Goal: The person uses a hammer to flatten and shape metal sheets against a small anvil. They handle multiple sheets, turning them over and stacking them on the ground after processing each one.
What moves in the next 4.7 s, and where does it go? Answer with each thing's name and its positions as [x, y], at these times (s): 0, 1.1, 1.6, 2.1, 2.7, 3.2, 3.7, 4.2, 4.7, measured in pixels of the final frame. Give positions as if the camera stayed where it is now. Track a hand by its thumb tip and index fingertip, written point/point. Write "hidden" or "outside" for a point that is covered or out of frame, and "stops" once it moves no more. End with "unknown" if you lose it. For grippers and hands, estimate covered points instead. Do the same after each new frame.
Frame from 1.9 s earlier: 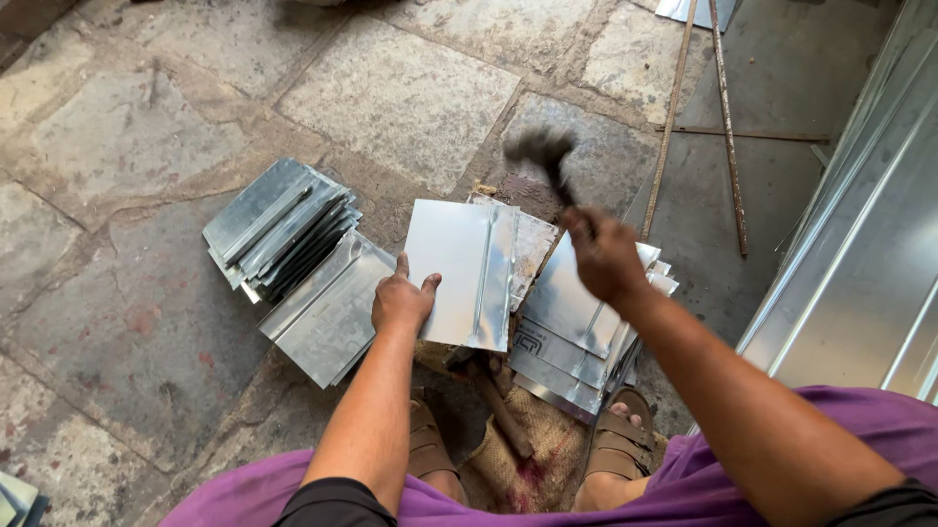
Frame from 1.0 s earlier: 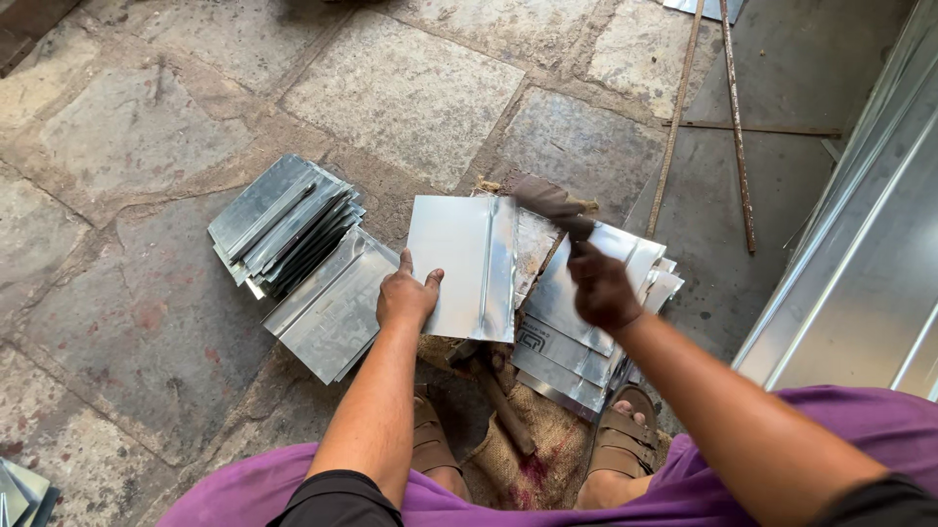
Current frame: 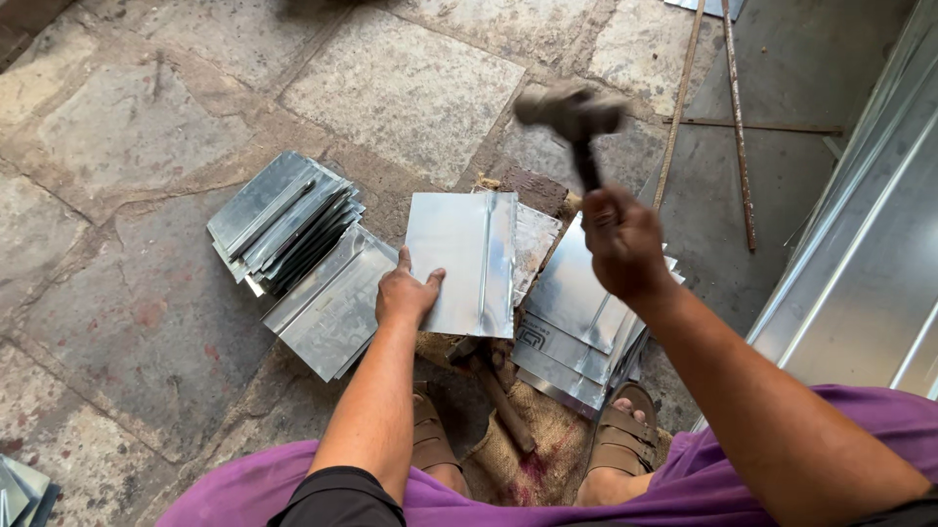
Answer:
ball-peen hammer: [583, 154] [550, 224] [548, 247] [539, 269] [539, 268] [566, 243] [607, 180] [566, 174] [549, 217]
right hand: [592, 208]/[589, 233] [561, 250]/[571, 261] [555, 268]/[567, 287] [554, 283]/[564, 295] [552, 286]/[563, 299] [564, 268]/[568, 275] [589, 234]/[588, 242] [580, 229]/[577, 240] [567, 244]/[576, 264]

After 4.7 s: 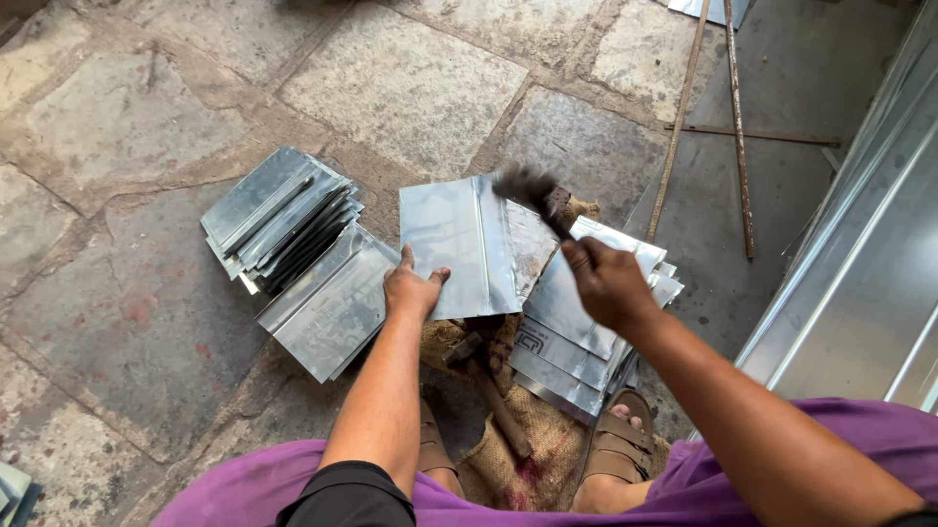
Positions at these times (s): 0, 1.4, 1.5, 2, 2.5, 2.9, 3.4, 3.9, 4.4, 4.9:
ball-peen hammer: [551, 217] [614, 200] [593, 246] [615, 200] [587, 201] [553, 264] [555, 278] [560, 281] [562, 305] [752, 163]
ribbed metal sheet: [457, 247] [458, 245] [458, 245] [459, 245] [459, 243] [460, 241] [456, 236] [457, 236] [459, 237] [471, 225]
left hand: [449, 270]/[400, 243] [447, 269]/[401, 246] [448, 269]/[402, 247] [447, 269]/[401, 248] [449, 265]/[402, 245] [447, 262]/[399, 241] [444, 259]/[393, 239] [445, 261]/[392, 242] [448, 258]/[393, 244] [433, 223]/[421, 232]
right hand: [569, 245]/[577, 266] [594, 255]/[585, 259] [571, 272]/[570, 279] [603, 252]/[596, 261] [600, 252]/[601, 268] [569, 286]/[580, 306] [570, 297]/[584, 307] [572, 306]/[586, 312] [580, 321]/[590, 324] [711, 205]/[701, 231]

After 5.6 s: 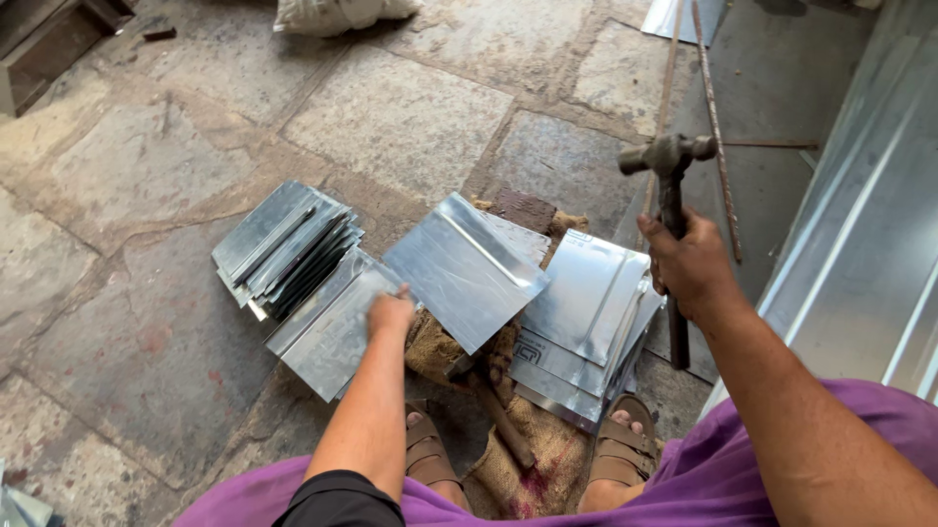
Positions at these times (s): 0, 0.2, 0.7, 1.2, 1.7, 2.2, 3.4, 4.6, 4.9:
ball-peen hammer: [671, 209] [629, 235] [564, 250] [637, 219] [546, 224] [503, 252] [539, 232] [567, 214] [510, 274]
ribbed metal sheet: [466, 271] [468, 277] [453, 272] [482, 260] [482, 251] [480, 249] [480, 256] [478, 265] [476, 269]
left hand: [410, 287]/[403, 309] [449, 301]/[443, 315] [431, 282]/[396, 292] [441, 258]/[395, 246] [437, 248]/[401, 248] [436, 246]/[403, 248] [440, 252]/[418, 263] [440, 260]/[414, 265] [440, 262]/[413, 264]
right hand: [640, 219]/[648, 232] [611, 252]/[625, 250] [570, 279]/[576, 257] [587, 275]/[584, 260] [552, 274]/[559, 236] [528, 295]/[528, 273] [546, 284]/[544, 261] [559, 272]/[557, 236] [527, 294]/[530, 277]

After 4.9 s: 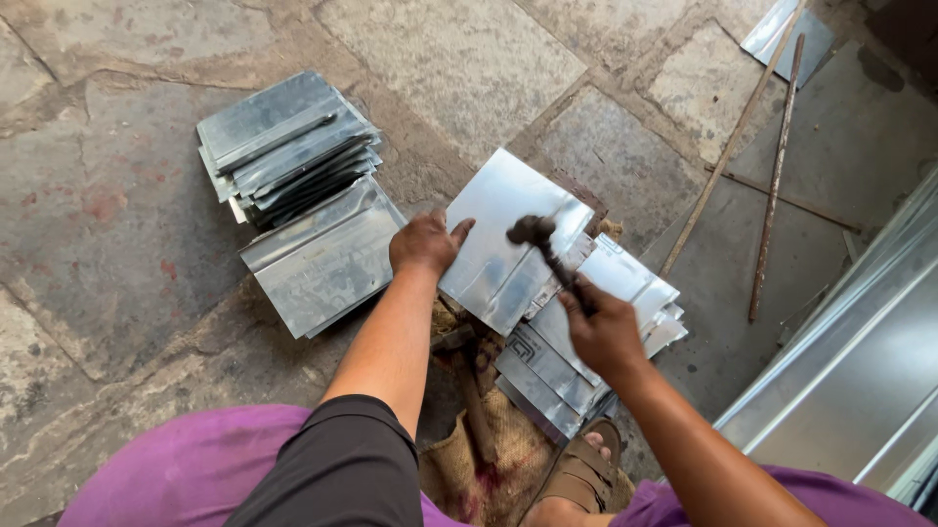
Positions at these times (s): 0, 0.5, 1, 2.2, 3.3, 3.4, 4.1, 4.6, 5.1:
ball-peen hammer: [554, 262] [548, 274] [566, 264] [559, 257] [570, 252] [594, 224] [640, 178] [623, 225] [648, 210]
ribbed metal sheet: [509, 240] [506, 241] [504, 245] [498, 258] [494, 268] [494, 266] [492, 272] [481, 273] [479, 243]
left hand: [475, 219]/[441, 210] [470, 223]/[437, 223] [469, 227]/[436, 227] [462, 238]/[429, 235] [457, 248]/[425, 235] [457, 250]/[427, 240] [455, 253]/[423, 242] [449, 256]/[415, 244] [457, 210]/[439, 222]
right hand: [567, 290]/[572, 273] [565, 296]/[568, 276] [572, 297]/[575, 283] [570, 278]/[576, 265] [581, 273]/[587, 259] [597, 257]/[602, 245] [629, 239]/[637, 212] [614, 240]/[620, 234] [637, 223]/[634, 223]

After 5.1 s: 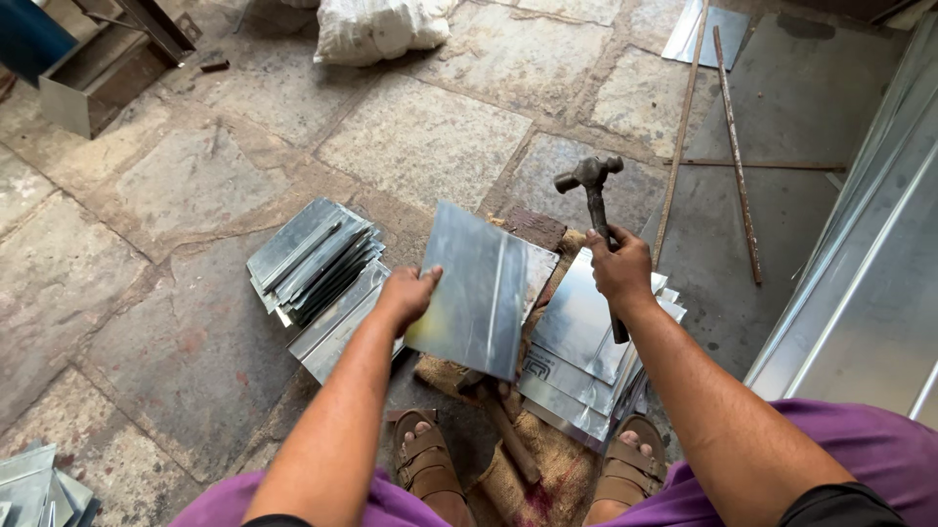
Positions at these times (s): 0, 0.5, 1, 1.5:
ball-peen hammer: [598, 220] [660, 210] [616, 216] [635, 298]
ribbed metal sheet: [469, 291] [483, 289] [483, 290] [473, 264]
left hand: [440, 269]/[432, 284] [426, 280]/[445, 265] [454, 292]/[430, 309] [441, 256]/[409, 271]
right hand: [591, 233]/[593, 234] [650, 221]/[644, 231] [600, 235]/[605, 236] [579, 303]/[577, 301]

